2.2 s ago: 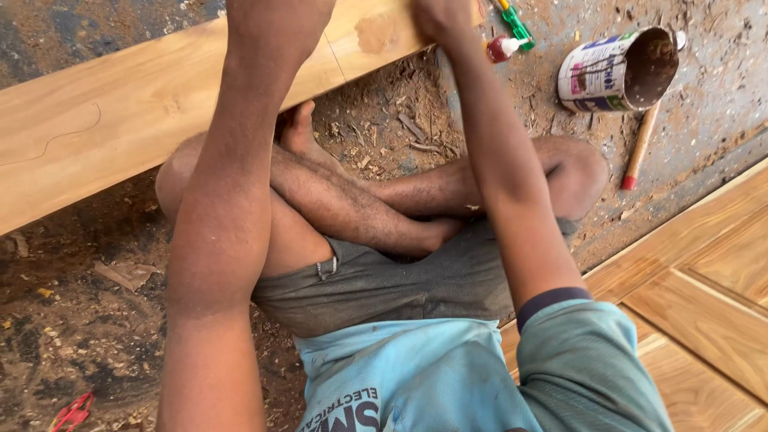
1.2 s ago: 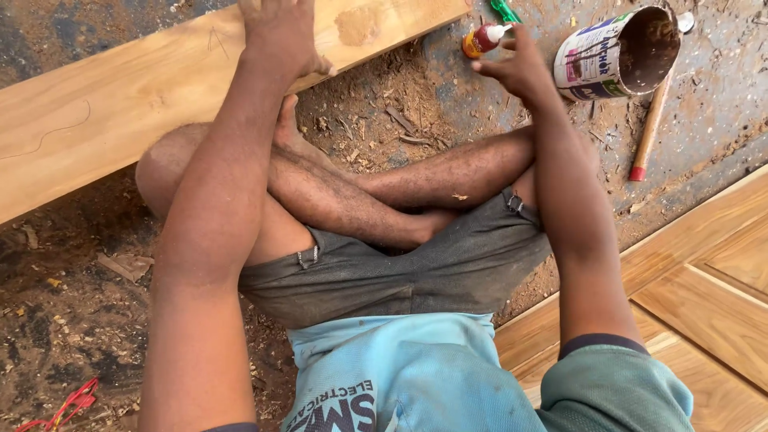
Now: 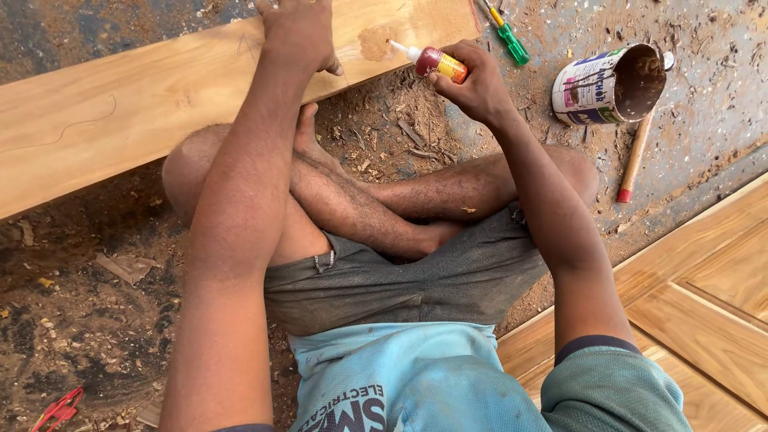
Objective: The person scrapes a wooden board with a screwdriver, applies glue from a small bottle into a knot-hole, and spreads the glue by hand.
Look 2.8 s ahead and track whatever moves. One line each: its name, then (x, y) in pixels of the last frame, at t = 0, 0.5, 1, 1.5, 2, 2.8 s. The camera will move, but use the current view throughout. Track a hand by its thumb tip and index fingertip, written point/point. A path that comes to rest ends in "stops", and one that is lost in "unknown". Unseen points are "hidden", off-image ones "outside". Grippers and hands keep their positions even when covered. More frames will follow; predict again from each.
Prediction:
small glue bottle: (438, 64) (431, 54) (426, 44) stops
left hand: (341, 76)/(316, 6) (344, 69)/(316, 22) (347, 65)/(318, 25) (348, 62)/(318, 29) (348, 60)/(319, 32) (350, 61)/(323, 26)
right hand: (436, 80)/(438, 62) (427, 68)/(438, 51) (424, 58)/(440, 33) stops

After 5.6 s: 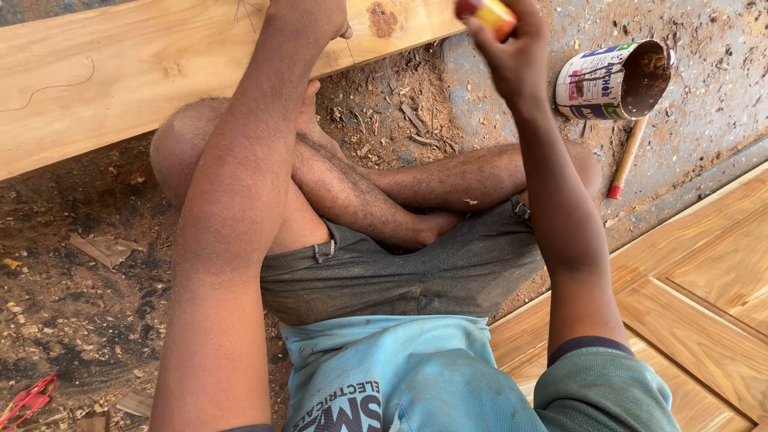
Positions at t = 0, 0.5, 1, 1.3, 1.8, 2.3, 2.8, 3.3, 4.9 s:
long wooden board: (192, 50) (192, 50) (192, 50) (192, 50) (42, 92) (80, 20) outside outside hidden
small glue bottle: (486, 13) (485, 26) (465, 47) (473, 54) (479, 51) stops
right hand: (474, 23)/outside (475, 41)/(495, 10) (444, 63)/(452, 67) (453, 85)/(459, 76) (416, 103)/(430, 99) (399, 100)/(414, 93) (387, 77)/(398, 67) (288, 3)/outside (315, 50)/(316, 44)

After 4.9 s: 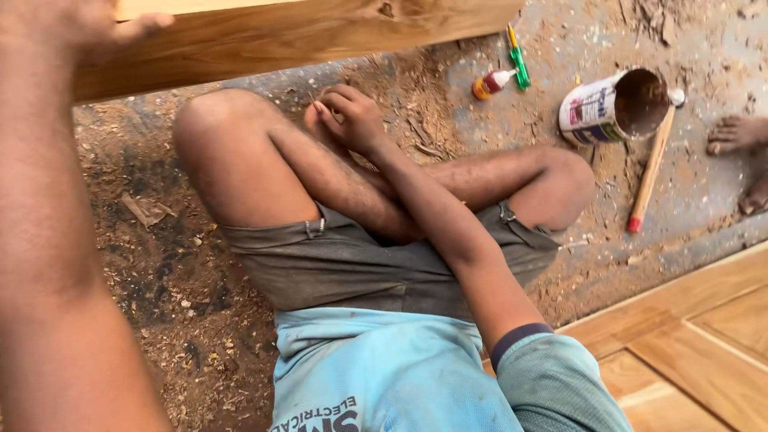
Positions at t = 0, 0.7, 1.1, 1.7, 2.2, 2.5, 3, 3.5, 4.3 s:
long wooden board: hidden (191, 38) (182, 59) (145, 63) (123, 66) (131, 55) (185, 77) (223, 53) (260, 60)
green-handled screwdriver: (517, 58) (517, 58) (517, 58) (517, 58) (517, 58) (517, 58) (517, 58) (517, 58) (509, 76)
right hand: (319, 105)/(321, 100) (294, 42)/(327, 28) (301, 53)/(340, 41) (283, 3)/(304, 14) (282, 6)/(313, 31) (283, 7)/(311, 23) (291, 4)/(325, 35) (314, 39)/(331, 0) (528, 94)/(531, 84)

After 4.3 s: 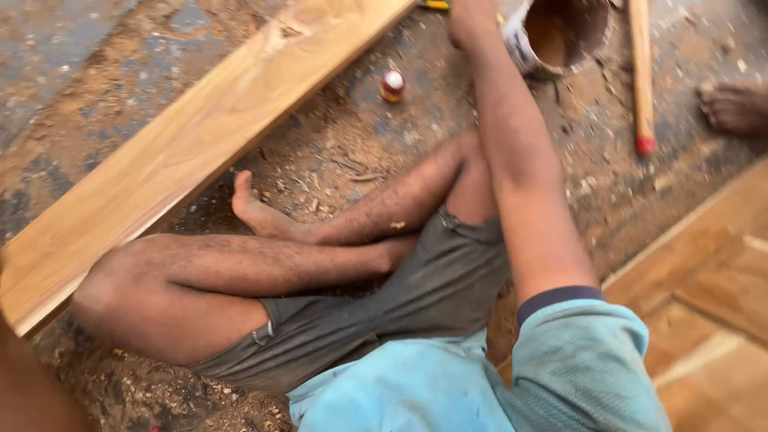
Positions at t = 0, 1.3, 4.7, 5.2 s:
green-handled screwdriver: (438, 5) (381, 76) hidden hidden
left hand: (74, 199)/outside (285, 153)/(246, 73) unknown
right hand: (459, 18)/(458, 4) (363, 111)/(356, 85) (344, 76)/(355, 81) (358, 81)/(362, 85)

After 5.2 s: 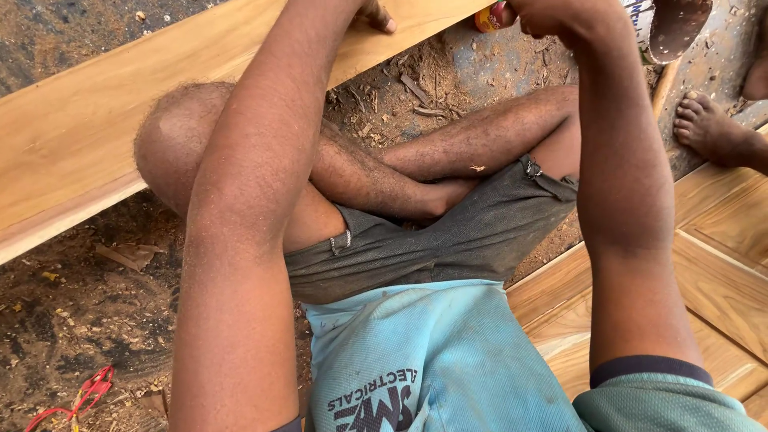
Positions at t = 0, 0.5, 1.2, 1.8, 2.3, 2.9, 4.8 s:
green-handled screwdriver: hidden outside (466, 8) (452, 25) outside (477, 12) (538, 23)
right hand: (512, 8)/(507, 14) outside (464, 20)/(467, 3) (447, 63)/(455, 33) (469, 13)/(471, 1) (474, 39)/(477, 11) (532, 42)/(546, 4)

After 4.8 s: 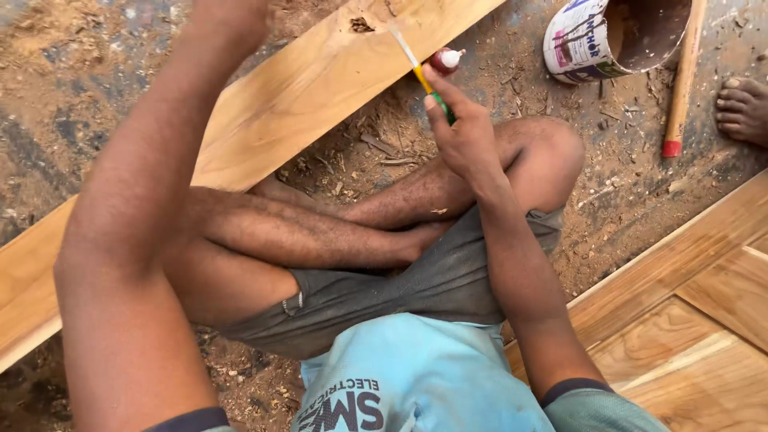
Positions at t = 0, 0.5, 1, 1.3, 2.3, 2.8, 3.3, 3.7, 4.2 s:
green-handled screwdriver: (424, 79) (412, 80) (399, 60) (412, 28) (399, 64) (378, 52) (386, 68) (392, 68) (397, 62)
right hand: (424, 97)/(426, 60) (413, 95)/(414, 65) (413, 72)/(405, 61) (427, 35)/(424, 26) (411, 85)/(407, 62) (388, 60)/(383, 44) (397, 98)/(390, 61) (386, 102)/(381, 65) (400, 83)/(399, 59)

